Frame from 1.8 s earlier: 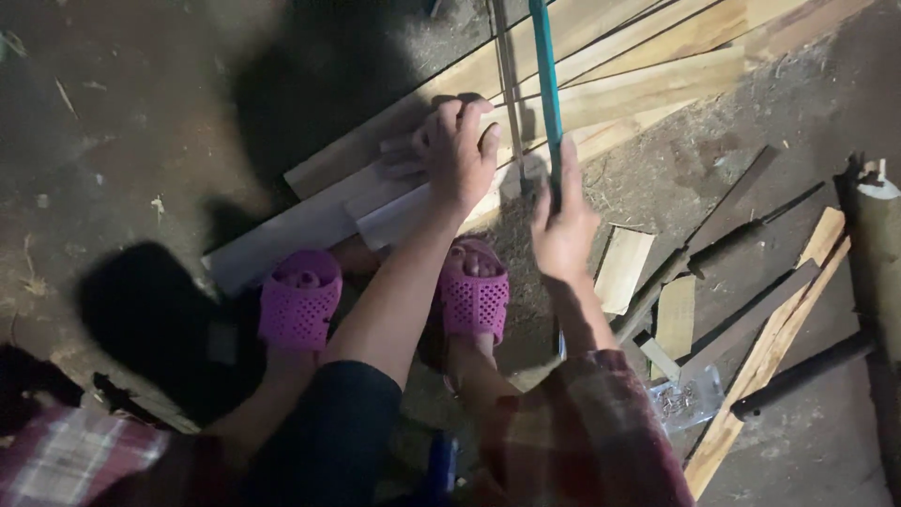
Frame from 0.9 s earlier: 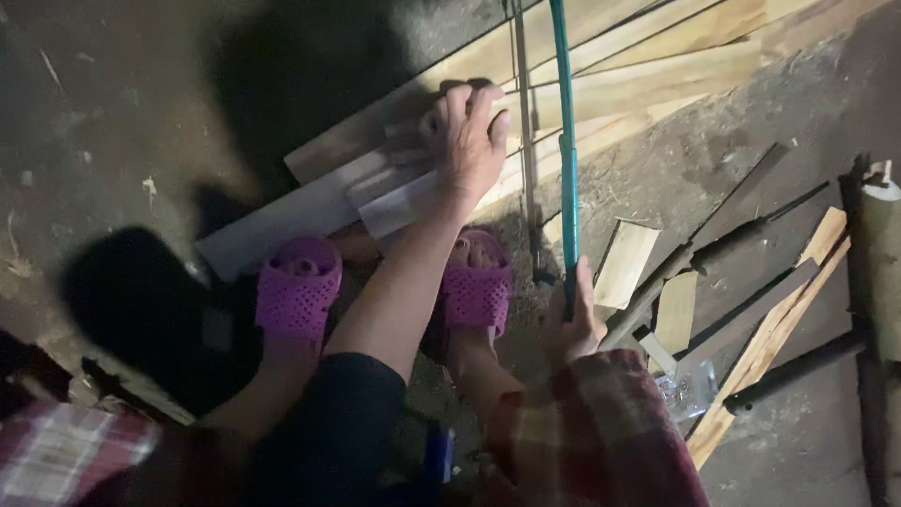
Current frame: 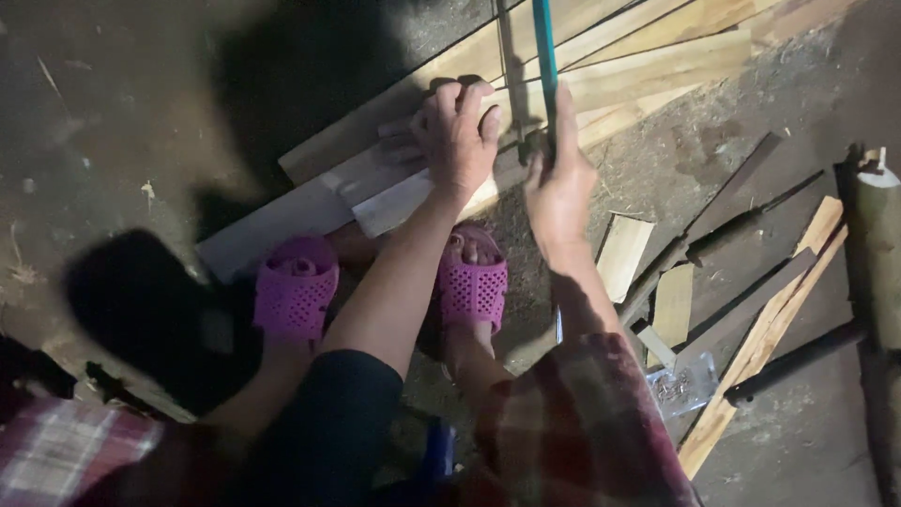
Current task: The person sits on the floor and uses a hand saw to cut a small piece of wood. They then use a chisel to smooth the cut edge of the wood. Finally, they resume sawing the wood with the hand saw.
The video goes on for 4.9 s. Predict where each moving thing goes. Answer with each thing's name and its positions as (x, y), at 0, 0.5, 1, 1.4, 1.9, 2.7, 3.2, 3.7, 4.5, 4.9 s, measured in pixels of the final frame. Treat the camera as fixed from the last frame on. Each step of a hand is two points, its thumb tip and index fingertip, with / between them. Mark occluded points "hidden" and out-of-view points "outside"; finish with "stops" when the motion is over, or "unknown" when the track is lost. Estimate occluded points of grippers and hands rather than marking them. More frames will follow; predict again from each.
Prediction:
teal-framed hacksaw: (545, 63) (551, 98) (546, 138) (554, 87) (535, 64) (558, 92) (549, 99) (542, 114) (539, 118) (539, 87)
right hand: (550, 153)/(567, 104) (553, 208)/(570, 167) (550, 268)/(565, 240) (541, 207)/(562, 169) (540, 149)/(558, 106) (561, 196)/(563, 202) (543, 207)/(544, 195) (553, 213)/(562, 170) (550, 226)/(560, 188) (547, 171)/(554, 133)

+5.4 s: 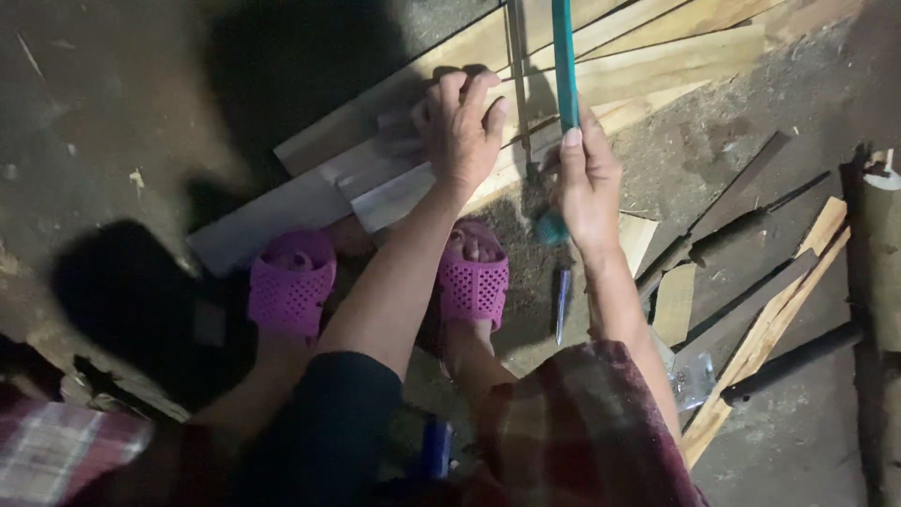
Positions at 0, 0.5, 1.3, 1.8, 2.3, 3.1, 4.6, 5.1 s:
teal-framed hacksaw: (565, 68) (561, 97) (549, 79) (555, 60) (555, 58) (553, 122) (552, 100) (560, 68)
right hand: (569, 136)/(572, 95) (570, 201)/(576, 160) (557, 169)/(569, 131) (557, 157)/(568, 115) (558, 143)/(563, 104) (561, 234)/(570, 195) (549, 201)/(546, 178) (556, 164)/(557, 148)

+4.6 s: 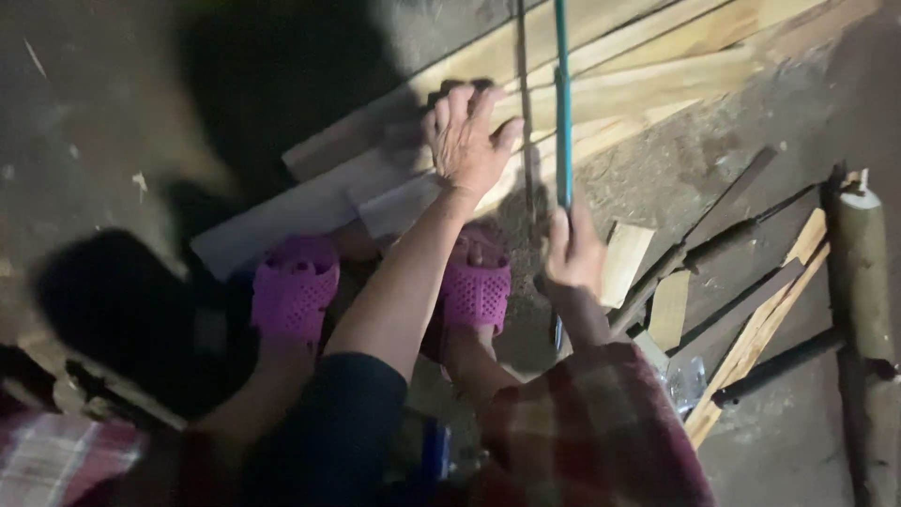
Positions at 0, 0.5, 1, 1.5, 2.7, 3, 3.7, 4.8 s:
teal-framed hacksaw: (563, 113) (571, 82) (570, 77) (562, 79) (565, 95) (562, 110) (560, 160) (556, 117)
right hand: (560, 210)/(556, 187) (566, 174)/(566, 158) (566, 143)/(564, 115) (558, 134)/(564, 109) (561, 171)/(554, 158) (562, 182)/(566, 155) (559, 274)/(560, 276) (542, 232)/(566, 211)

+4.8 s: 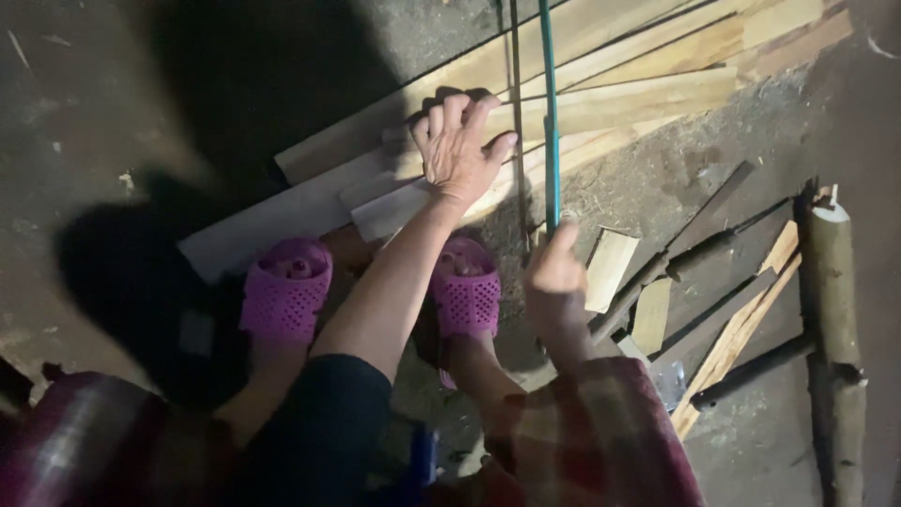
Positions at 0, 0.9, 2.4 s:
teal-framed hacksaw: (550, 130) (566, 96) (600, 92)
left hand: (513, 143)/(495, 109) (517, 144)/(499, 110) (523, 159)/(515, 131)
right hand: (535, 240)/(559, 220) (553, 194)/(566, 187) (567, 181)/(579, 179)

